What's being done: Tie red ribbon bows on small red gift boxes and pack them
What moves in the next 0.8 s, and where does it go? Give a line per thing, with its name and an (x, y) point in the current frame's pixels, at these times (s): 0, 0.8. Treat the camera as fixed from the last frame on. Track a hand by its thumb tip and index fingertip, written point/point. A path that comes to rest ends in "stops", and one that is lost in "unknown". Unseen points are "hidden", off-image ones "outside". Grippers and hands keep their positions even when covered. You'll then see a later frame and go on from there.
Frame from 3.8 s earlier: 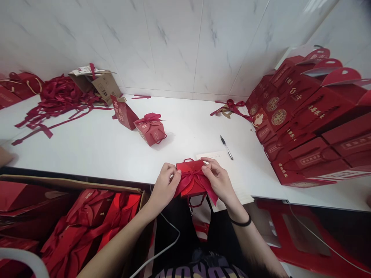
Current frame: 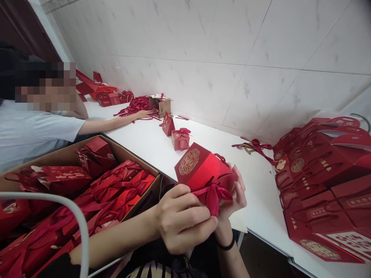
red gift box with gold emblem and bow: (206, 176) (186, 172)
left hand: (211, 224)/(217, 221) (174, 217)/(183, 211)
right hand: (204, 188)/(238, 185) (184, 185)/(209, 170)

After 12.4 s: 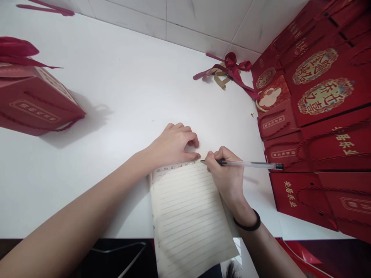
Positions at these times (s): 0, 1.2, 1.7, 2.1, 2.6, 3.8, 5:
small red gift box with characters and ribbon: (34, 97) (34, 97) (26, 106) (70, 193) (91, 231) (58, 232) hidden
left hand: (200, 156)/(195, 150) (181, 138)/(189, 137) outside (14, 255)/outside unknown
right hand: (209, 154)/(220, 168) (229, 145)/(224, 136) (226, 162)/(223, 145) (177, 251)/(178, 201) (88, 254)/(121, 229) (197, 230)/(205, 222) unknown

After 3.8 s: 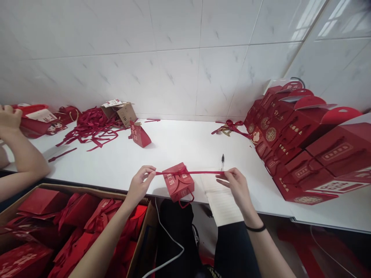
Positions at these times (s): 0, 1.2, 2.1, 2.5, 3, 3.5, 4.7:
small red gift box with characters and ribbon: (179, 182) (187, 185) (189, 187) stops
left hand: (153, 172)/(153, 175) (158, 136)/(159, 136) (182, 184)/(174, 187) (181, 189)/(173, 192) (182, 188)/(177, 189) (179, 177)/(172, 189) (182, 178)/(178, 183)
right hand: (223, 170)/(228, 176) (219, 144)/(221, 156) (197, 178)/(206, 187) (198, 183)/(205, 188) (199, 183)/(206, 186) (200, 182)/(206, 186) (191, 175)/(186, 178)

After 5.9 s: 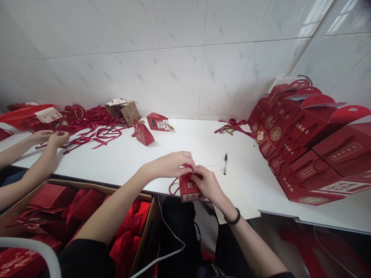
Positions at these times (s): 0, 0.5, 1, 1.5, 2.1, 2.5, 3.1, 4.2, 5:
left hand: (189, 169)/(195, 175) (187, 171)/(187, 174) (189, 175)/(193, 179) (188, 171)/(193, 173) (185, 171)/(193, 167) (185, 171)/(191, 177) (180, 177)/(181, 181) (180, 182)/(175, 187) (184, 179)/(179, 187)
right hand: (192, 175)/(188, 177) (189, 172)/(193, 174) (193, 173)/(192, 174) (196, 173)/(193, 174) (195, 176)/(191, 178) (199, 174)/(194, 178) (206, 175)/(205, 177) (202, 177)/(208, 184) (203, 180)/(213, 187)

